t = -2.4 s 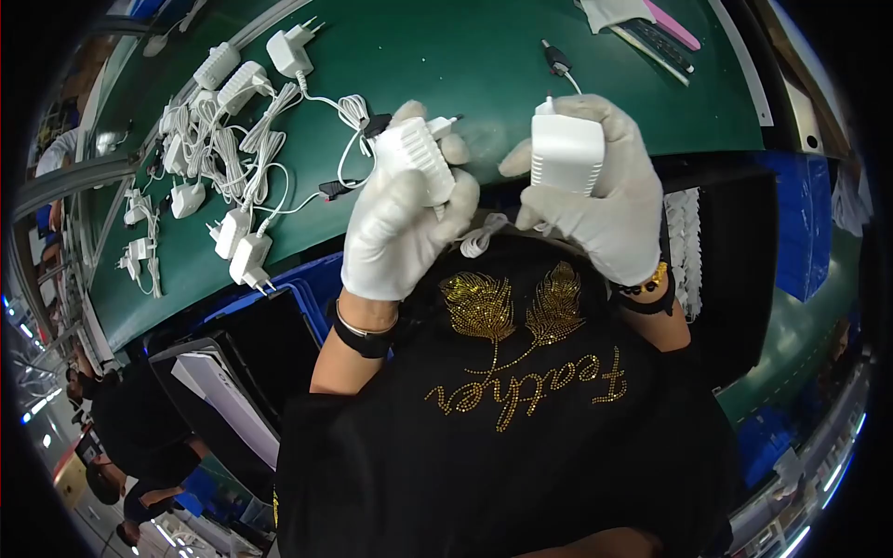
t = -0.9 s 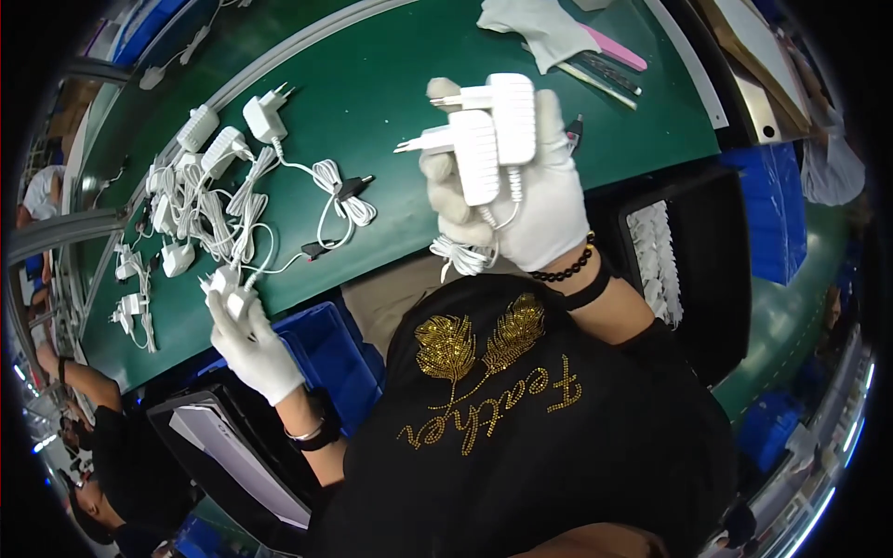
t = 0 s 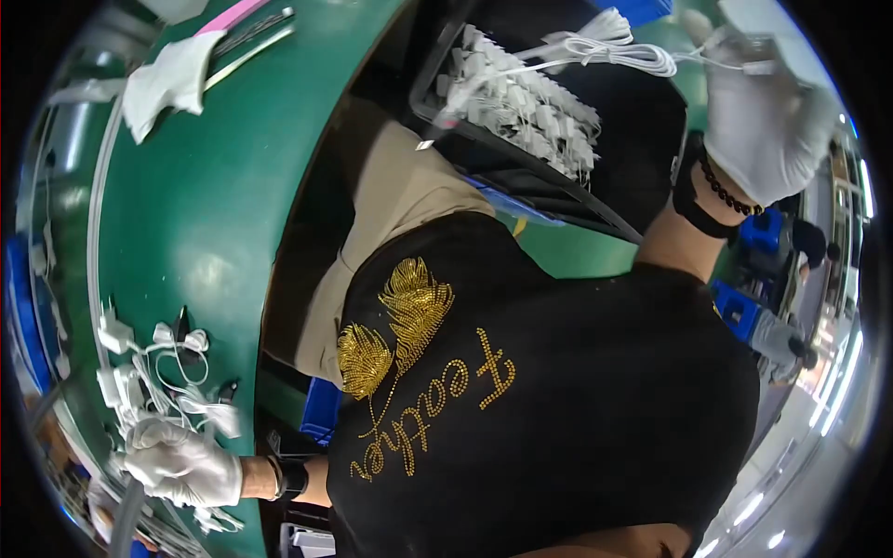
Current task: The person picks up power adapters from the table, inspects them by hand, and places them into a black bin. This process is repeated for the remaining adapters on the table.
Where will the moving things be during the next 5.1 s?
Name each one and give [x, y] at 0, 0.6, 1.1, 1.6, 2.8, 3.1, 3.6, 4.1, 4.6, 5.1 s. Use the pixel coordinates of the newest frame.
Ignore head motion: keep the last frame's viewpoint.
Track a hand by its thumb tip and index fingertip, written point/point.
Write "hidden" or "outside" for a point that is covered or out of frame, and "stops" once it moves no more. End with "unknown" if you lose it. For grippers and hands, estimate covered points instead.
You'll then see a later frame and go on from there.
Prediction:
white power adapter with cable: [142, 435] [162, 406] [176, 387] [171, 419] [185, 386] [156, 328] [125, 203] [165, 147] [177, 158] [195, 216]
white power adapter with cable: [114, 335] [114, 335] [114, 335] hidden [213, 275] [189, 268] [174, 184] [175, 97] [170, 110] [182, 163]
left hand: [146, 484]/[119, 448] [141, 428]/[139, 367] [154, 396]/[154, 336] [167, 428]/[154, 374] [217, 374]/[174, 341] [176, 379]/[148, 346] [127, 178]/[145, 139] [72, 135]/[52, 143] [62, 196]/[56, 209] [153, 285]/[122, 276]

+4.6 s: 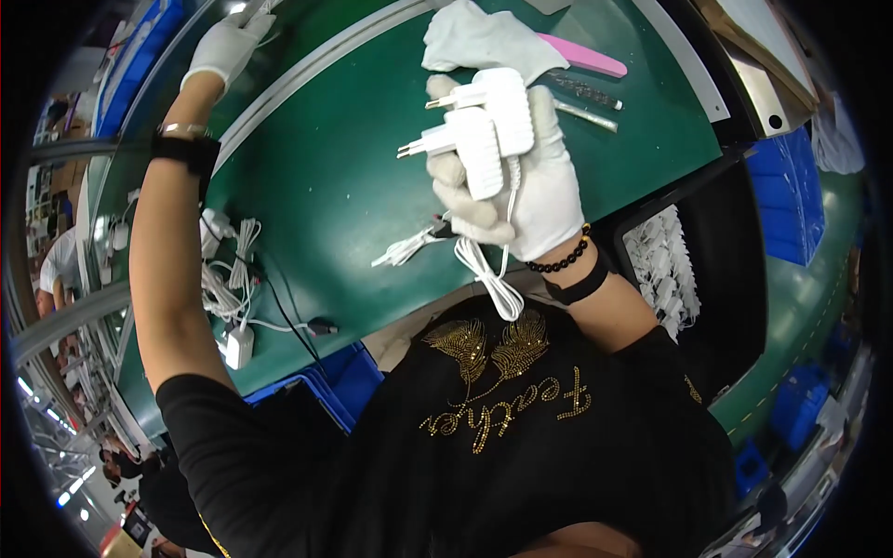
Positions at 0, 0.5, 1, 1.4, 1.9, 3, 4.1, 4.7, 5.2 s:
white power adapter with cable: [474, 151] [476, 223] [464, 282] [455, 287] [479, 303] hidden hidden hidden hidden
white power adapter with cable: [508, 112] [513, 182] [497, 241] [483, 251] [521, 259] hidden hidden hidden hidden
white power adapter with cable: [249, 152] [249, 152] [249, 152] [249, 152] [249, 152] [249, 152] [217, 132] [338, 277] [368, 287]
white power adapter with cable: [318, 102] [318, 102] [318, 102] [318, 102] [318, 102] [318, 102] [322, 101] [459, 270] [425, 257]
left hand: [270, 17]/[251, 20] [337, 203]/[311, 167] [400, 210]/[421, 192] [420, 246]/[435, 216] [393, 247]/[408, 199] [429, 268]/[425, 246] [221, 156]/[214, 135] [351, 316]/[321, 219] [407, 318]/[349, 255]
right hand: [557, 85]/[436, 86] [571, 148]/[419, 165] [552, 201]/[420, 251] [542, 226]/[431, 247] [621, 250]/[508, 243] [630, 279]/[642, 280] [328, 104]/[309, 68] [449, 306]/[431, 198] [410, 294]/[411, 212]

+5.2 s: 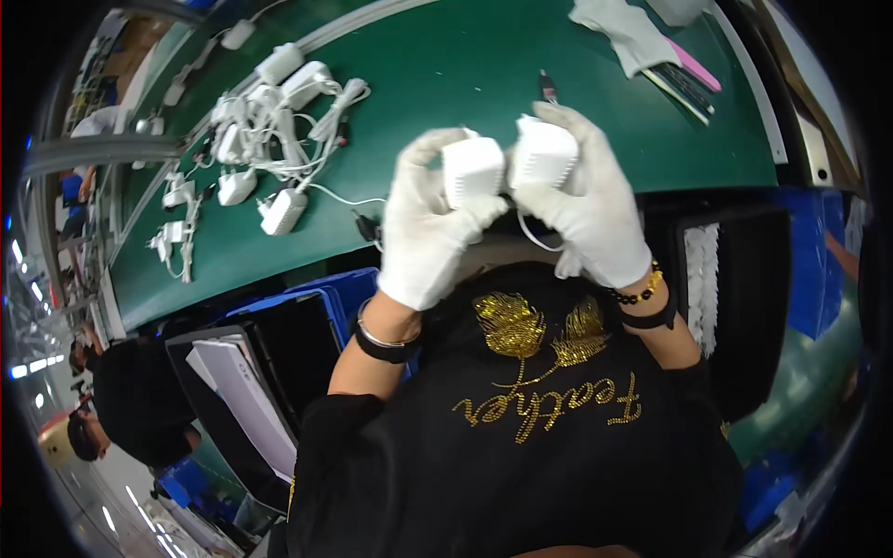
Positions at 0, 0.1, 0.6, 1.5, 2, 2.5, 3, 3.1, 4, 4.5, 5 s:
white power adapter with cable: [473, 170] [461, 174] [475, 183] [454, 179] [453, 162] [550, 101] [555, 99] [563, 103] hidden hidden hidden
white power adapter with cable: [544, 153] [533, 161] [557, 174] [526, 169] [493, 149] [584, 72] [571, 62] [582, 68] hidden hidden hidden
white power adapter with cable: [239, 33] [239, 33] [239, 33] [239, 33] [239, 33] outside outside outside [261, 40] [239, 174] [426, 202]
left hand: [508, 208]/[461, 135] [502, 207]/[445, 135] [513, 223]/[461, 149] [366, 147]/[450, 139] [390, 123]/[436, 133] outside outside outside [239, 96]/[281, 49] [270, 192]/[309, 122] [445, 233]/[407, 155]
right hand: [524, 180]/[537, 115] [511, 197]/[525, 118] [535, 215]/[545, 133] [513, 203]/[531, 123] [440, 211]/[522, 86] [617, 59]/[519, 39] [600, 52]/[508, 50] [608, 55]/[516, 54] [794, 396]/[800, 375] [655, 325]/[664, 321] [649, 137]/[640, 91]

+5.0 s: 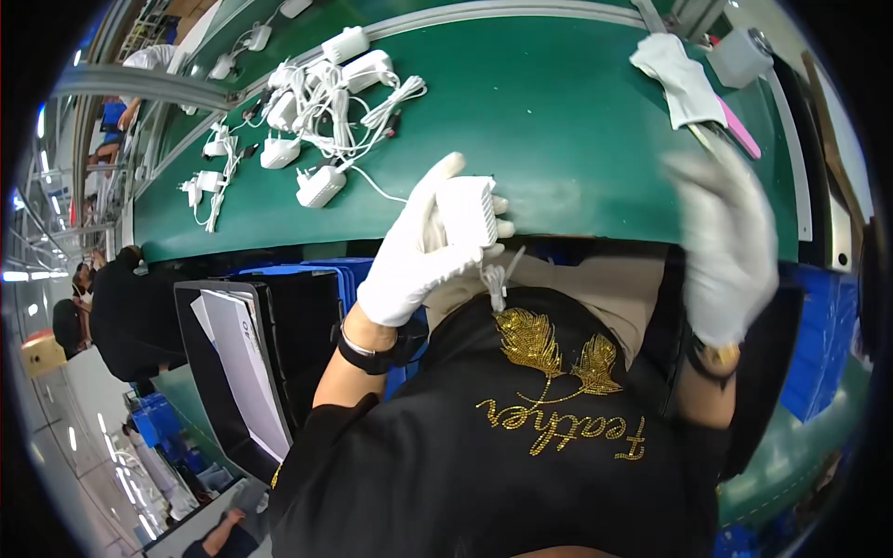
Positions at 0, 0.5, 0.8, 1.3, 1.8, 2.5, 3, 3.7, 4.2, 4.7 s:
white power adapter with cable: [467, 212] [333, 244] [352, 185] [471, 198] [440, 199] [414, 178] hidden hidden hidden hidden
white power adapter with cable: [321, 187] [306, 161] [383, 163] [556, 189] [517, 199] [460, 173] hidden hidden hidden hidden
left hand: [479, 246]/[458, 162] [368, 270]/[340, 204] [412, 220]/[363, 136] [497, 239]/[457, 163] [482, 240]/[436, 168] [348, 150]/[423, 135] [388, 136]/[365, 99] [394, 110]/[389, 87] [388, 68]/[381, 57] [497, 126]/[498, 87]
right hand: [688, 200]/[690, 154] [316, 167]/[305, 157] outside [523, 219]/[547, 144] [493, 232]/[504, 159] [438, 211]/[457, 124] unknown

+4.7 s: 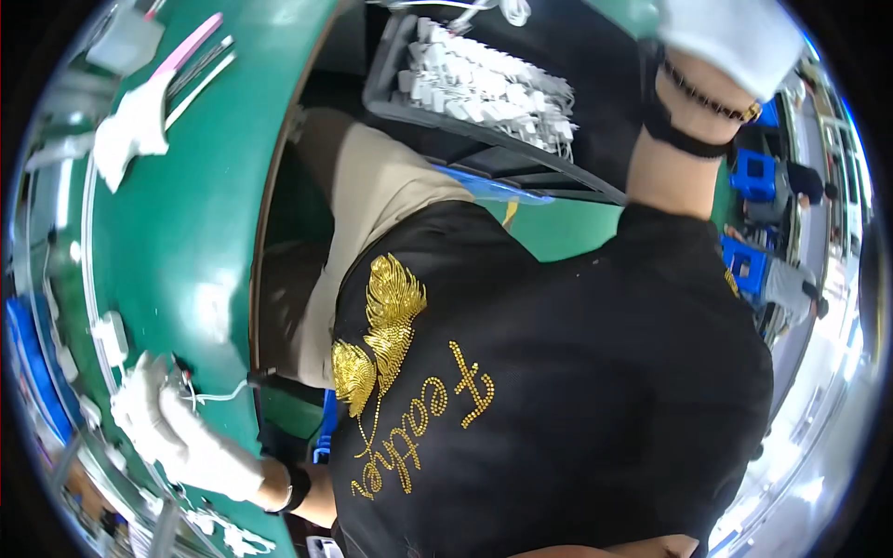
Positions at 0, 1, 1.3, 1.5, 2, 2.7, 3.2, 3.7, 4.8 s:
white power adapter with cable: [112, 338] [112, 338] [112, 338] [122, 337] [152, 317] [141, 362] stops
white power adapter with cable: [151, 467] [151, 467] [151, 467] [151, 467] [134, 414] [142, 444] [150, 464] stops
white power adapter with cable: [216, 465] [216, 465] [208, 441] [203, 432] [214, 471] stops
white power adapter with cable: hidden [80, 427] [80, 427] [80, 427] [80, 427] [70, 377] hidden hidden [193, 427]
white power adapter with cable: hidden hidden hidden hidden [55, 360] [54, 321] hidden [128, 413] [231, 301]
left hand: [157, 393]/[135, 373] [207, 385]/[180, 390] [207, 447]/[186, 463] [213, 442]/[188, 450] [130, 414]/[121, 417] [82, 352]/[73, 361] unknown

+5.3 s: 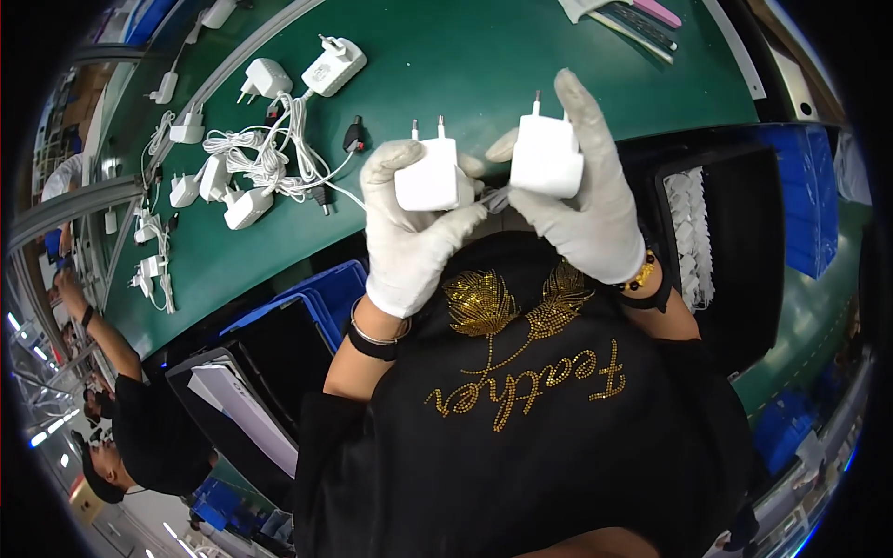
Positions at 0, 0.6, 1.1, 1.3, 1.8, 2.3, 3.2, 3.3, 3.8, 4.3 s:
white power adapter with cable: [333, 66] [333, 66] [333, 66] [333, 66] [338, 46] [339, 50] [337, 60] [376, 54] [345, 85] [355, 89]
white power adapter with cable: [427, 174] [449, 123] [641, 126] [655, 142] [725, 290] [734, 330] hidden hidden hidden hidden
white power adapter with cable: [547, 156] [476, 114] [673, 95] [679, 107] [743, 281] [749, 331] hidden hidden hidden hidden
white power adapter with cable: [166, 88] [166, 88] [166, 88] [166, 88] [166, 88] [166, 88] [166, 88] [166, 88] [166, 88] [198, 22]
white power adapter with cable: [219, 13] [219, 13] [219, 13] [219, 13] [219, 13] [219, 13] [219, 13] [219, 13] [219, 13] outside
left hand: [485, 217]/[410, 137] [442, 141]/[422, 76] [337, 57]/[316, 11] [338, 42]/outside [349, 63]/[334, 15] [354, 60]/[338, 15] [372, 72]/[341, 47] [399, 72]/[361, 54] [348, 99]/[310, 59] [231, 24]/[188, 19]
right hand: [513, 191]/[535, 83] [441, 177]/[489, 54] [686, 85]/[593, 35] [690, 94]/[603, 51] unknown

